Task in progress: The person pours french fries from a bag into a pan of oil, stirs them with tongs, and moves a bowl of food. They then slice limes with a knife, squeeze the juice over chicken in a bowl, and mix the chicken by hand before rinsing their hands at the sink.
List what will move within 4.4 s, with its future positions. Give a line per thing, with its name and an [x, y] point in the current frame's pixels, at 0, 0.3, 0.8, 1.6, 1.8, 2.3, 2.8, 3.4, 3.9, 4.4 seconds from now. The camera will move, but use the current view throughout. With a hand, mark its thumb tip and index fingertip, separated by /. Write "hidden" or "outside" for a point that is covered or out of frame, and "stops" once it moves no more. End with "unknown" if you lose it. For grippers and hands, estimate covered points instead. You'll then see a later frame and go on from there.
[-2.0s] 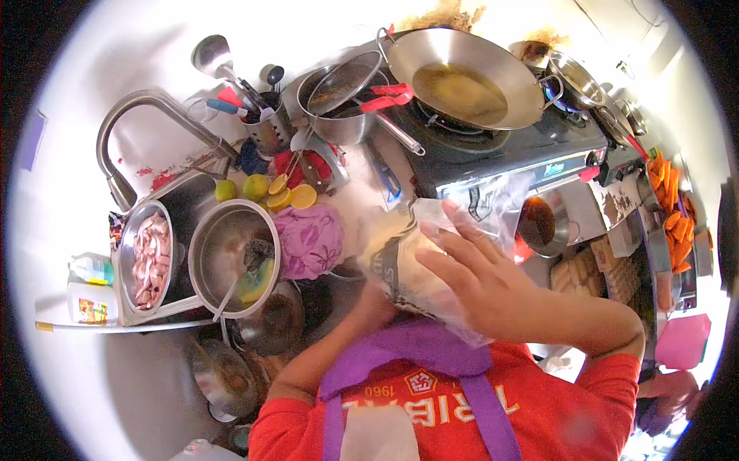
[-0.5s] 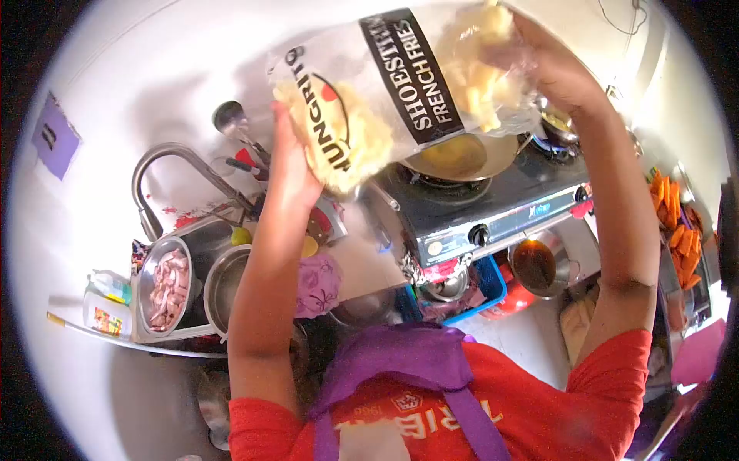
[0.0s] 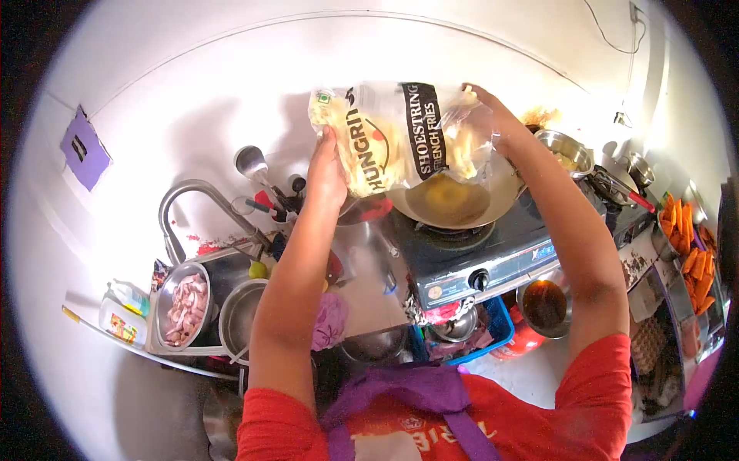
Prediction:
clear plastic french fries bag: [404, 136] [412, 136] [376, 180] [362, 166] [377, 148] [415, 138] [421, 138] [437, 145] stops
pile of french fries: [364, 150] [378, 163] [392, 241] [311, 236] [326, 196] [381, 174] [405, 182] [404, 151] stops
left hand: [329, 128]/[345, 121] [345, 129]/[353, 124] [309, 221]/[346, 187] [293, 186]/[325, 175] [309, 166]/[337, 165] [335, 153]/[353, 152] [368, 161]/[376, 154] [383, 94]/[393, 104] [390, 97]/[398, 101] [384, 91]/[393, 95]
right hand: [456, 109]/[453, 92] [461, 89]/[462, 67] [342, 59]/[342, 29] [409, 74]/[413, 64] [442, 77]/[450, 71] [479, 103]/[487, 97] [441, 72]/[452, 63] [489, 141]/[495, 141] [489, 137]/[495, 139] [488, 134]/[494, 136]

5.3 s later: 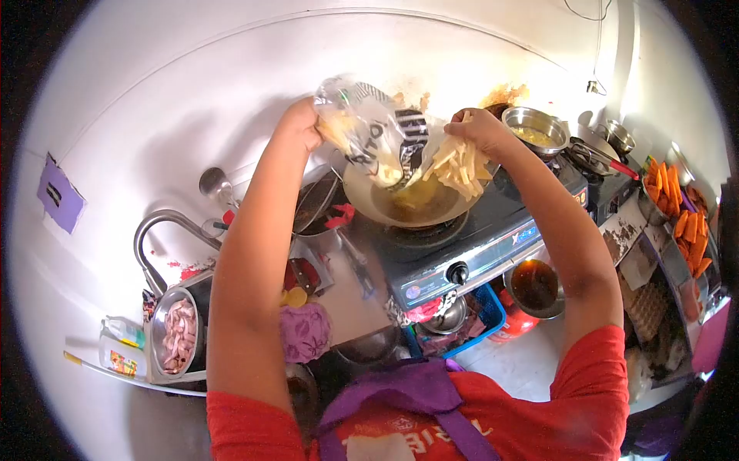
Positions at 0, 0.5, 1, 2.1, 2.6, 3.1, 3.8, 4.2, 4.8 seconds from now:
clear plastic french fries bag: [393, 138] [400, 128] [405, 125] [403, 116] [403, 123] [396, 120] [400, 109] [393, 104] [393, 98]
pile of french fries: [367, 152] [385, 152] [409, 186] [414, 194] stops
left hand: [336, 95]/[343, 94] [344, 80]/[353, 81] [346, 60]/[361, 67] [348, 44]/[364, 54] [357, 50]/[363, 61] [347, 49]/[355, 55] [359, 30]/[368, 45] [358, 26]/[364, 35] [363, 16]/[371, 21]
right hand: [448, 129]/[455, 128] [452, 132]/[456, 133] [452, 132]/[459, 134] [443, 130]/[452, 128] [442, 132]/[451, 129] [439, 131]/[449, 128] [439, 125]/[445, 125] [430, 123]/[440, 121] [433, 113]/[441, 112]

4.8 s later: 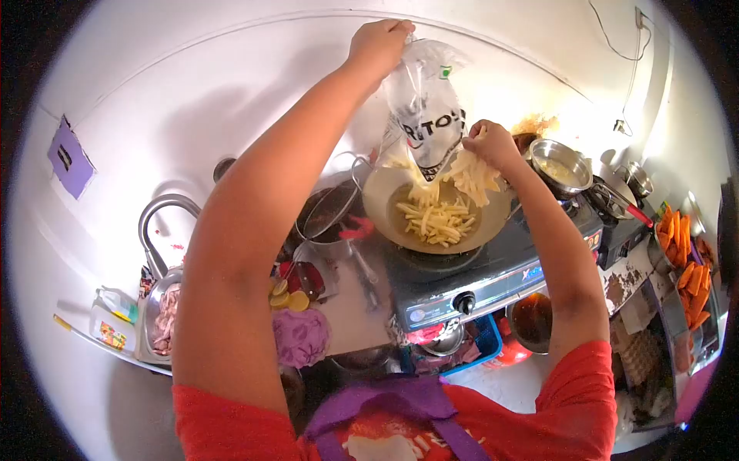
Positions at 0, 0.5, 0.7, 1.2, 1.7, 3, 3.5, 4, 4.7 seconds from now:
clear plastic french fries bag: [430, 118] [434, 119] [416, 106] [314, 206] [252, 341] [287, 344] [363, 375] [452, 403] hidden
left hand: [413, 26]/[419, 32] [423, 27]/[418, 32] [360, 36]/[368, 26] [220, 227]/[248, 212] [239, 315]/[284, 275] [281, 339]/[321, 332] [328, 358]/[366, 358] [430, 402]/[447, 397] [411, 394]/[413, 387]
right hand: [467, 139]/[475, 138] [467, 138]/[473, 140] [469, 119]/[478, 119] [345, 85]/[351, 59] [217, 281]/[205, 259] [283, 384]/[271, 362] [360, 424]/[354, 412] [433, 415]/[433, 407] [498, 347]/[498, 341]

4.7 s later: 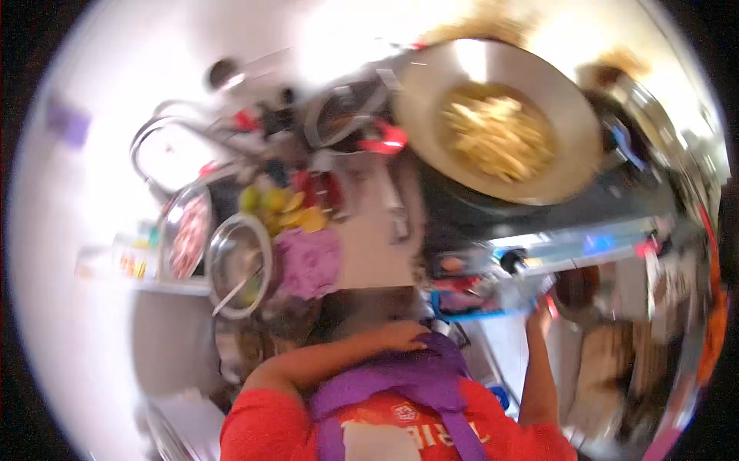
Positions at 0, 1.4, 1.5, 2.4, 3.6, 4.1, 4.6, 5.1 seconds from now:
steel bowl with sponge and spoon: [240, 265] [251, 274] [266, 268] [281, 252] stops
purple patterned cloth pot holder: [307, 260] [348, 233] [367, 233] [343, 284] [335, 267] stops
round wire mesh strainer: [346, 113] [346, 113] [346, 113] [346, 113] [176, 234] [197, 246] [197, 249] [207, 252]
left hand: [425, 348]/[430, 337] [237, 305]/[244, 301] [248, 296]/[259, 293] [296, 188]/[291, 162] [200, 282]/[206, 278] [213, 280]/[215, 282] [204, 283]/[209, 287] [209, 286]/[211, 287]
right hand: [533, 308]/[534, 300] [341, 255]/[345, 237] [352, 247]/[362, 234] [344, 300]/[349, 286] [332, 293]/[333, 274] [322, 308]/[321, 291] [295, 332]/[296, 321] [287, 351]/[289, 339]

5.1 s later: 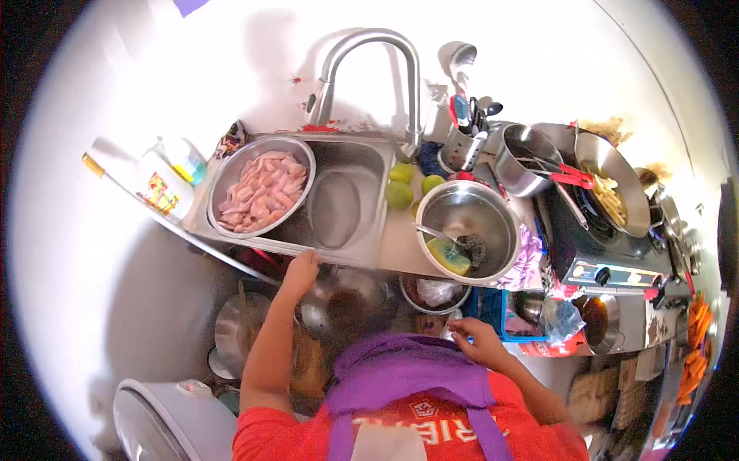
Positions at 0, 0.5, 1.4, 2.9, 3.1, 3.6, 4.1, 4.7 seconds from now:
round wire mesh strainer: [333, 210] [318, 181] [334, 187] [333, 210] [339, 208] [331, 208] [338, 199] [336, 206]
metal tongs with red handles: [560, 173] [560, 173] [560, 173] [549, 169] [546, 170] [549, 129] [362, 210] [352, 209]
left hand: [316, 252]/[312, 254] [324, 247]/[326, 256] [333, 259]/[340, 269] [326, 269]/[322, 257] [334, 264]/[328, 249] [329, 264]/[326, 249] [328, 258]/[330, 242] [324, 257]/[326, 240]
right hand: [454, 336]/[451, 326] [439, 337]/[433, 323] [427, 332]/[419, 320] [559, 179]/[562, 170] [557, 179]/[562, 167] [571, 151]/[578, 140] [392, 225]/[386, 197] [380, 219]/[372, 195]

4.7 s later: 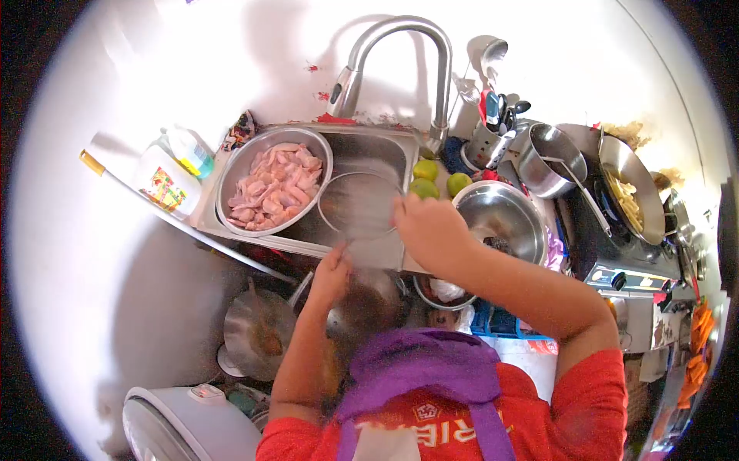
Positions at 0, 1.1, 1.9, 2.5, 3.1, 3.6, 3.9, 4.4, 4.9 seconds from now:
round wire mesh strainer: [360, 205] [360, 207] [366, 222] stops
metal tongs with red handles: [381, 211] [380, 205] [351, 224] [340, 227] [339, 233] [346, 230] [347, 227] [360, 231] [360, 225]
left hand: [349, 261]/[349, 242] [352, 255]/[354, 239] [371, 270]/[378, 271] stops
right hand: [415, 224]/[406, 198] [410, 222]/[404, 203] [388, 228]/[384, 223] [376, 226]/[377, 226] [378, 224]/[379, 224] [381, 221]/[382, 220] [380, 217]/[381, 216] [399, 218]/[398, 218] [402, 225]/[402, 225]

